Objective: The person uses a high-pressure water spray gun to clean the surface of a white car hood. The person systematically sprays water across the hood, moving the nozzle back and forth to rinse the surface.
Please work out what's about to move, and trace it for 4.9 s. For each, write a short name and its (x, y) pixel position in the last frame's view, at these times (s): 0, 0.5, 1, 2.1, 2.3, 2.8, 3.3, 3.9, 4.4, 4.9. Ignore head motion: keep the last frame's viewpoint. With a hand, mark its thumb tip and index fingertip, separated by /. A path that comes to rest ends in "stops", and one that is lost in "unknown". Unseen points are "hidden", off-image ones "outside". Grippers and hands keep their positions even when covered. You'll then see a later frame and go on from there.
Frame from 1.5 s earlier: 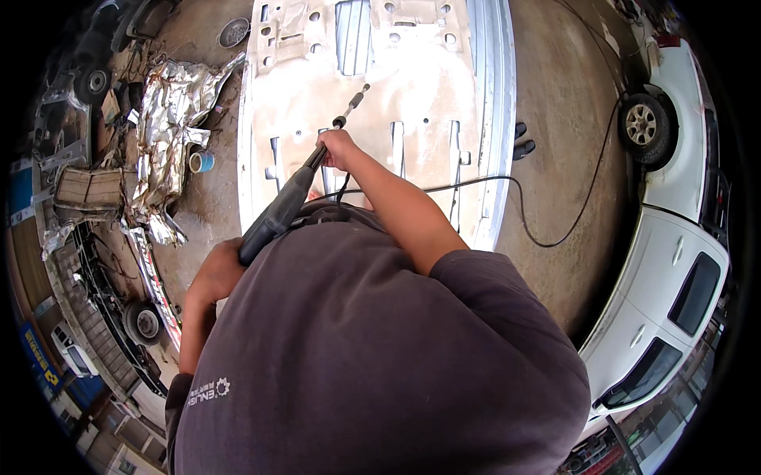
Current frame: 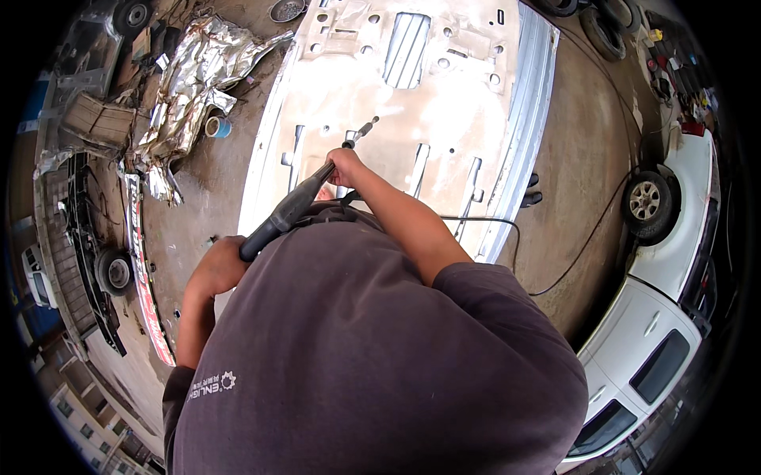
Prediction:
black pressure washer spray gun: (302, 198) (292, 202) (292, 204) (319, 209) (324, 214) (339, 206) (343, 214) stops
left hand: (261, 262)/(252, 257) (258, 268)/(248, 260) (256, 271)/(249, 265) (279, 275)/(268, 262) (280, 275)/(270, 262) (288, 254)/(284, 244) (298, 260)/(284, 247) (298, 263)/(286, 256) stops
right hand: (326, 159)/(328, 159) (318, 155)/(320, 157) (318, 157)/(321, 159) (350, 163)/(350, 166) (354, 170)/(355, 174) (386, 154)/(385, 166) (375, 166)/(374, 178) (374, 181)/(377, 190) (375, 172)/(378, 183) (376, 172)/(380, 183)

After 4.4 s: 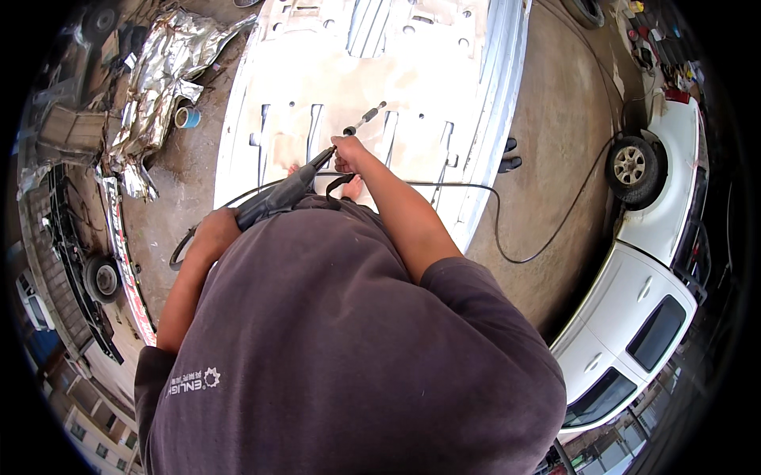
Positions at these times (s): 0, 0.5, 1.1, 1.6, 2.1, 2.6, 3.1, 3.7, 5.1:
black pressure washer spray gun: (298, 183) (299, 182) (298, 175) (298, 182) (275, 173) (291, 218) (293, 194) (322, 215) (329, 215)
left hand: (251, 229)/(237, 222) (252, 231)/(239, 224) (251, 226)/(242, 218) (256, 223)/(244, 218) (238, 227)/(231, 220) (245, 251)/(239, 241) (248, 248)/(243, 241) (282, 268)/(276, 258) (290, 265)/(283, 256)
right hand: (331, 137)/(335, 147) (332, 136)/(336, 147) (386, 176)/(385, 182) (407, 235)/(406, 238) (393, 267)/(398, 273) (391, 272)/(390, 279) (405, 275)/(405, 279) (423, 279)/(421, 283) (427, 282)/(428, 285)

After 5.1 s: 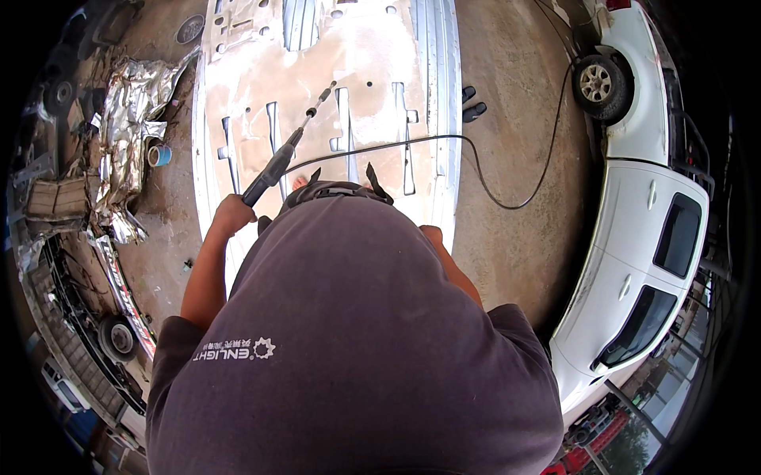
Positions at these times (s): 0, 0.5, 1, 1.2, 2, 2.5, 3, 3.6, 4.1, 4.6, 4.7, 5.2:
black pressure washer spray gun: (279, 162) (271, 148) (255, 129) (260, 143) (267, 136) (271, 126) (275, 133) stops
left hand: (251, 219)/(245, 214) (246, 209)/(240, 203) (239, 192)/(233, 190) (240, 204)/(234, 200) (243, 193)/(236, 190) (250, 184)/(242, 181) (252, 187)/(244, 184) stops

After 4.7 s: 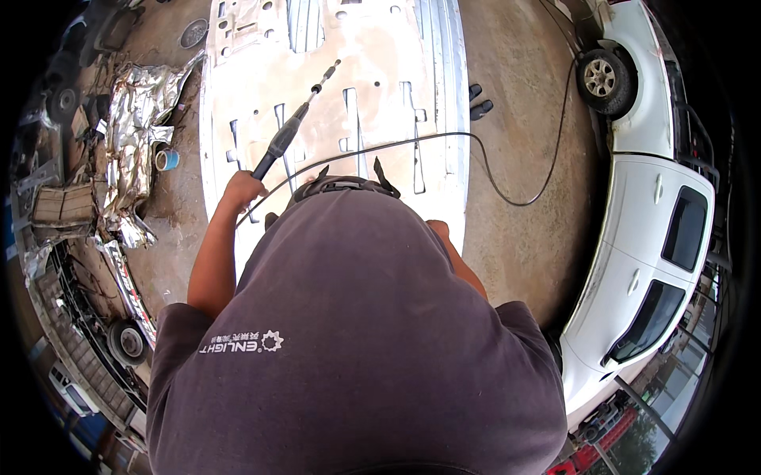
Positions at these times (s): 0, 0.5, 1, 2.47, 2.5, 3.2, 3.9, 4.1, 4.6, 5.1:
right hand: (426, 227)/(423, 227) (425, 227)/(421, 226) (426, 227)/(423, 227) (421, 222)/(422, 227) (422, 222)/(423, 228) (425, 227)/(423, 227) (426, 231)/(422, 226) (428, 229)/(424, 227) (421, 221)/(421, 226) (415, 203)/(415, 204)

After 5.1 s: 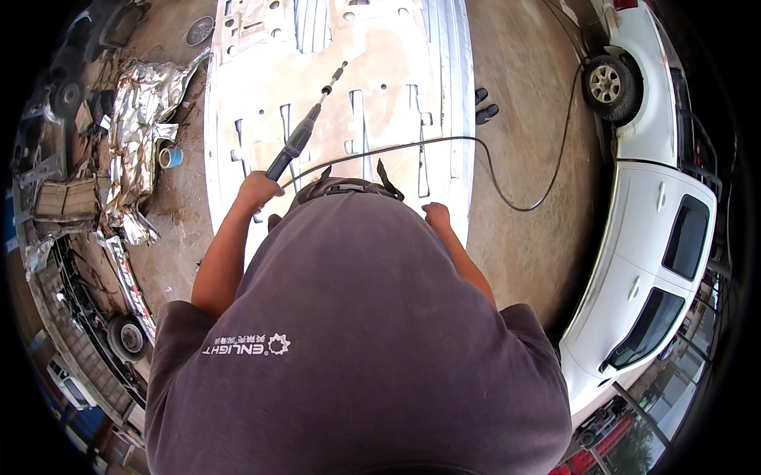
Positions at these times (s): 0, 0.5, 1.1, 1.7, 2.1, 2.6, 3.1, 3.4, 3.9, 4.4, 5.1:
black pressure washer spray gun: (300, 135) (358, 81) (401, 76) (419, 118) (431, 51) (459, 122) (447, 59) (455, 23) (488, 165) (456, 26) (429, 76)
black pressure washer hose: (408, 145) (408, 145) (408, 145) (262, 168) (272, 159) (242, 157) (222, 172) (229, 167) (252, 144) (244, 161) (236, 155)
left hand: (280, 192)/(270, 192) (342, 146)/(334, 146) (323, 152)/(319, 146) (285, 197)/(276, 208) (273, 167)/(265, 189) (270, 156)/(262, 180) (261, 154)/(253, 180) (272, 151)/(260, 181) (298, 170)/(286, 190) (286, 165)/(279, 184) (269, 156)/(268, 179)
right hand: (419, 208)/(420, 209) (320, 108)/(325, 114) (383, 87)/(384, 90) (415, 112)/(412, 116) (418, 55)/(422, 59) (457, 110)/(458, 115) (442, 56)/(445, 63) (451, 28)/(453, 37) (498, 146)/(495, 157) (454, 32)/(456, 41) (433, 67)/(433, 81)

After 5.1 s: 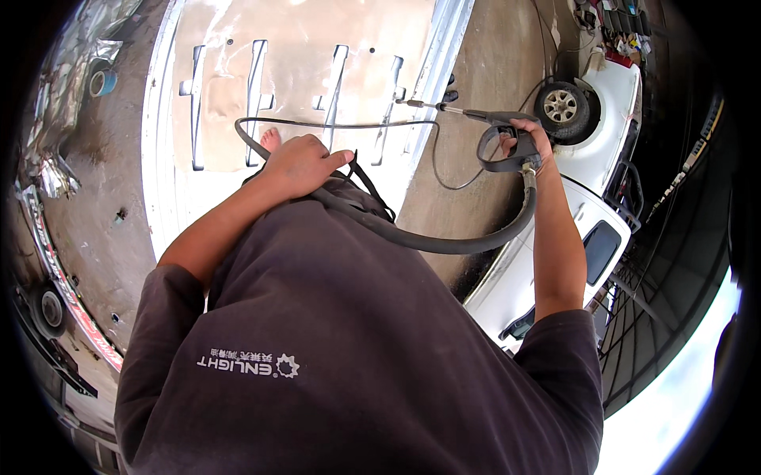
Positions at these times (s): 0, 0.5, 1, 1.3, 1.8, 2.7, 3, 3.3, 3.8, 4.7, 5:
black pressure washer spray gun: (505, 123) (526, 66) (534, 25) (529, 12) outside (510, 4) outside (461, 7) (486, 7) (489, 16) (489, 17)
black pressure washer hose: (259, 119) (233, 122) (273, 55) (307, 34) (316, 23) (255, 46) (269, 45) (273, 50) (319, 71) (268, 68) (262, 71)
left hand: (351, 155)/(322, 172) (330, 119)/(296, 148) (342, 76)/(304, 111) (370, 51)/(335, 86) (396, 42)/(364, 75) (307, 72)/(297, 74) (330, 84)/(310, 79) (320, 80)/(302, 79) (274, 60)/(262, 66) (225, 117)/(223, 118) (228, 108)/(222, 117)
right hand: (514, 120)/(506, 129) (530, 70)/(525, 75) (531, 31)/(529, 36) (529, 12)/(527, 16) outside (503, 19)/(506, 24) (484, 20)/(487, 24) (467, 29)/(469, 31) (482, 29)/(483, 32) (481, 36)/(482, 40) (481, 36)/(481, 40)

